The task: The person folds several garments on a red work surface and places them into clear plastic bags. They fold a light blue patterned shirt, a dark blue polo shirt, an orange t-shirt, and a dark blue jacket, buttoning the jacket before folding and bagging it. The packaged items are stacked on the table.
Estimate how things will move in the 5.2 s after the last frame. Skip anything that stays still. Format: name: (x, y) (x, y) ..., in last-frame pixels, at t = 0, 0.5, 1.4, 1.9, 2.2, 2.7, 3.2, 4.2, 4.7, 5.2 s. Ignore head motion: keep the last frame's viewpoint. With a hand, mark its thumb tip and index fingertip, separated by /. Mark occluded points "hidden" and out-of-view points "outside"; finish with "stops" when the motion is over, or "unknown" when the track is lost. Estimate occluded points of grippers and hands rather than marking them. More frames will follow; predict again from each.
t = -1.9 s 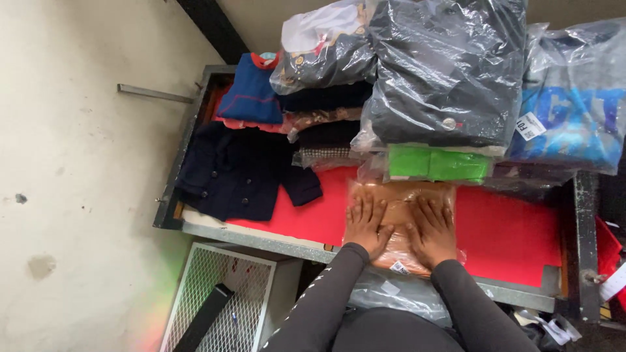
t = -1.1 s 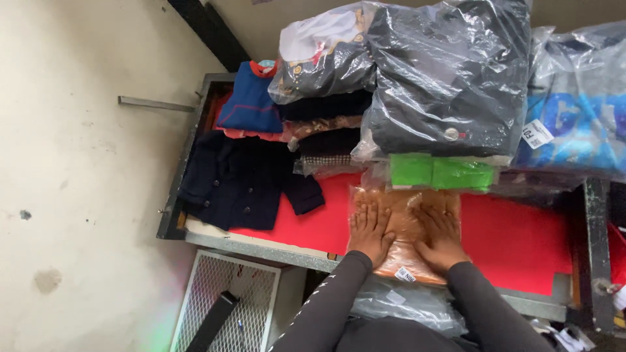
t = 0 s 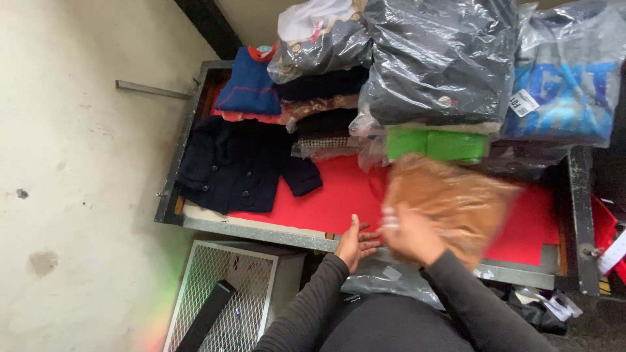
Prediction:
bagged orange t-shirt: (450, 208) (415, 214) (206, 63) (213, 92) (213, 92) (213, 92) (219, 93) (247, 82) (254, 82) (243, 83)
dark blue buttoned jacket: (240, 166) (240, 166) (240, 166) (239, 171) (259, 184) (280, 193) (288, 194) stops
bagged dark garment with white collar and gold buttons: (321, 39) (321, 39) (321, 39) (321, 39) (321, 39) (321, 39) (321, 39) (327, 27) (323, 58) (314, 52)
folded blue shirt with orange collar: (249, 84) (249, 84) (249, 84) (249, 84) (249, 84) (249, 84) (253, 75) (270, 114) stops
left hand: (353, 217)/(373, 224) (381, 235)/(379, 221) (197, 93)/(168, 82) (265, 188)/(255, 185) (299, 201)/(289, 197) (290, 200)/(284, 197) (249, 129)/(245, 115) (248, 108)/(232, 99) (253, 100)/(240, 86) (222, 106)/(214, 95)
right hand: (391, 231)/(394, 222) (432, 245)/(452, 241) (248, 89)/(266, 63) (308, 184)/(311, 177) (318, 187)/(324, 187) (305, 198)/(334, 176) (259, 139)/(268, 121) (317, 77)/(319, 55) (303, 103)/(302, 80) (294, 120)/(299, 61)

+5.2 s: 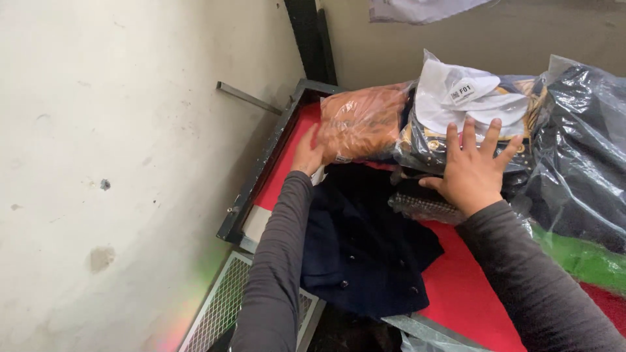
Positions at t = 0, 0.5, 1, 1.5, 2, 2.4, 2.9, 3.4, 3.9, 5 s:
dark blue buttoned jacket: (364, 246) (376, 269) (451, 309) (512, 343) (528, 332) (539, 346) (517, 336) (512, 331) (544, 350) (528, 343)
left hand: (328, 140)/(319, 124) (349, 238)/(343, 225) (381, 264)/(387, 249) (459, 307)/(445, 304) outside/(483, 327) (519, 339)/(529, 325) (476, 325)/(466, 308) (484, 330)/(479, 315) (514, 336)/(509, 329) (486, 317)/(490, 309)
right hand: (423, 186)/(454, 125) (406, 273)/(409, 249) (514, 336)/(526, 331) outside (537, 350)/(572, 334) (550, 342)/(547, 332) (545, 334)/(546, 323) (527, 337)/(540, 323) outside (564, 341)/(563, 333)

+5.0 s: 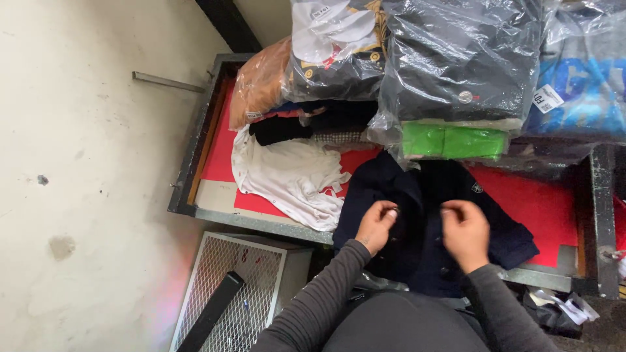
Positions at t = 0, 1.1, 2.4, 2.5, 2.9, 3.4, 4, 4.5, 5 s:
left hand: (395, 213)/(398, 206) (391, 221)/(393, 215) (419, 228)/(421, 221) (420, 229)/(422, 221) (418, 228)/(419, 221) (411, 221)/(411, 213) (410, 241)/(410, 233) (413, 242)/(413, 237) (412, 240)/(410, 232)
right hand: (448, 211)/(446, 206) (474, 191)/(475, 184) (452, 227)/(451, 216) (448, 227)/(447, 217) (426, 232)/(428, 222) (427, 224)/(434, 215) (418, 253)/(420, 242) (425, 241)/(420, 236) (418, 246)/(420, 242)

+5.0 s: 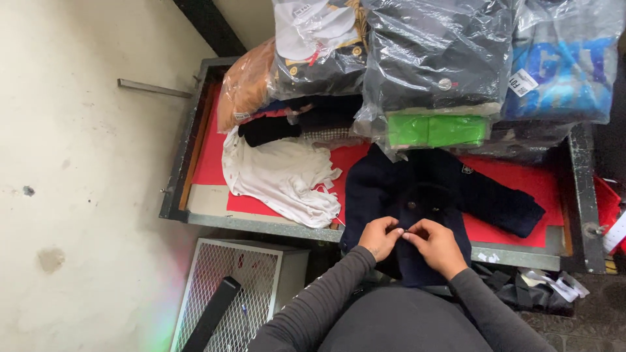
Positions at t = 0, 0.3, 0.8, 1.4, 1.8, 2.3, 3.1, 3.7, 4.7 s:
dark blue buttoned jacket: (411, 207) (409, 205) (408, 205) (409, 206) (408, 203) (406, 203) (411, 217) (441, 223) (397, 229)
left hand: (402, 230)/(400, 223) (395, 231)/(396, 221) (399, 257)/(390, 247) (396, 244)/(396, 238) (399, 241)/(399, 235) (395, 237)/(394, 233) (332, 192)/(326, 184) (305, 188)/(310, 181) (385, 205)/(384, 187)
right hand: (409, 235)/(410, 231) (420, 222)/(423, 218) (412, 262)/(406, 245) (408, 250)/(406, 240) (409, 245)/(406, 235) (404, 244)/(404, 241) (425, 220)/(463, 210) (482, 203)/(492, 196) (415, 261)/(392, 238)

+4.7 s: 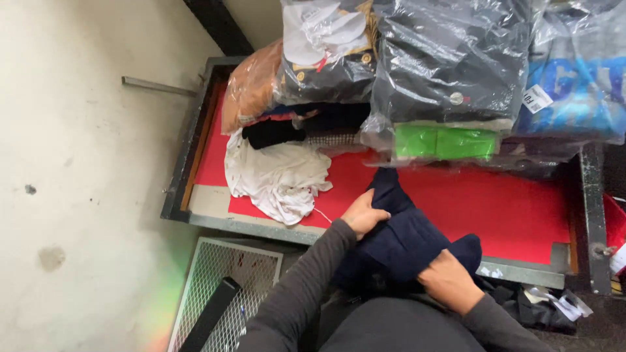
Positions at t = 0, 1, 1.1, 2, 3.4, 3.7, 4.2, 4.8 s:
dark blue buttoned jacket: (403, 241) (413, 231) (418, 232) (420, 216) (423, 221) (419, 219) (414, 223) (420, 227)
left hand: (392, 216)/(392, 196) (357, 256)/(371, 249) (358, 262)/(378, 254) (371, 216)/(365, 204) (405, 232)/(399, 202) (384, 224)/(373, 206) (383, 196)/(383, 179) (418, 262)/(415, 227)
right hand: (420, 274)/(398, 250) (460, 273)/(469, 273) (461, 271)/(468, 273) (438, 239)/(459, 224) (412, 196)/(430, 189) (445, 208)/(450, 192) (463, 203)/(460, 193) (446, 245)/(450, 215)

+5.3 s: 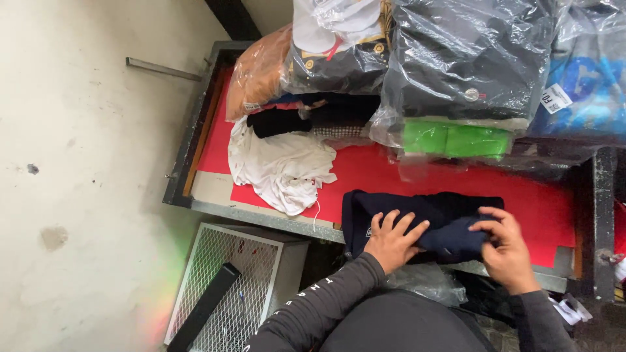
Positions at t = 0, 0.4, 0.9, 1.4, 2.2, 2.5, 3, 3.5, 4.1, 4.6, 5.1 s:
dark blue buttoned jacket: (423, 227) (422, 224) (421, 227) (424, 228) (439, 229) (430, 226) (432, 220) (448, 202) (483, 208) (487, 212) (487, 225)
empty clear plastic bag: hidden hidden hidden hidden hidden hidden hidden (406, 278) (410, 249) (378, 209) (385, 200)
left hand: (421, 247)/(425, 223) (421, 249)/(424, 224) (404, 219)/(401, 214) (420, 245)/(423, 217) (396, 218)/(392, 197) (413, 237)/(412, 204) (402, 203)/(394, 198) (403, 223)/(404, 229) (393, 205)/(392, 209) (370, 203)/(366, 195) (388, 189)/(392, 180)
right hand: (486, 240)/(475, 229) (495, 224)/(497, 211) (481, 210)/(478, 202) (468, 230)/(475, 225) (477, 223)/(513, 212) (466, 214)/(469, 189) (400, 271)/(408, 225) (469, 209)/(470, 202) (500, 208)/(498, 194) (505, 221)/(506, 213) (506, 235)/(510, 234)

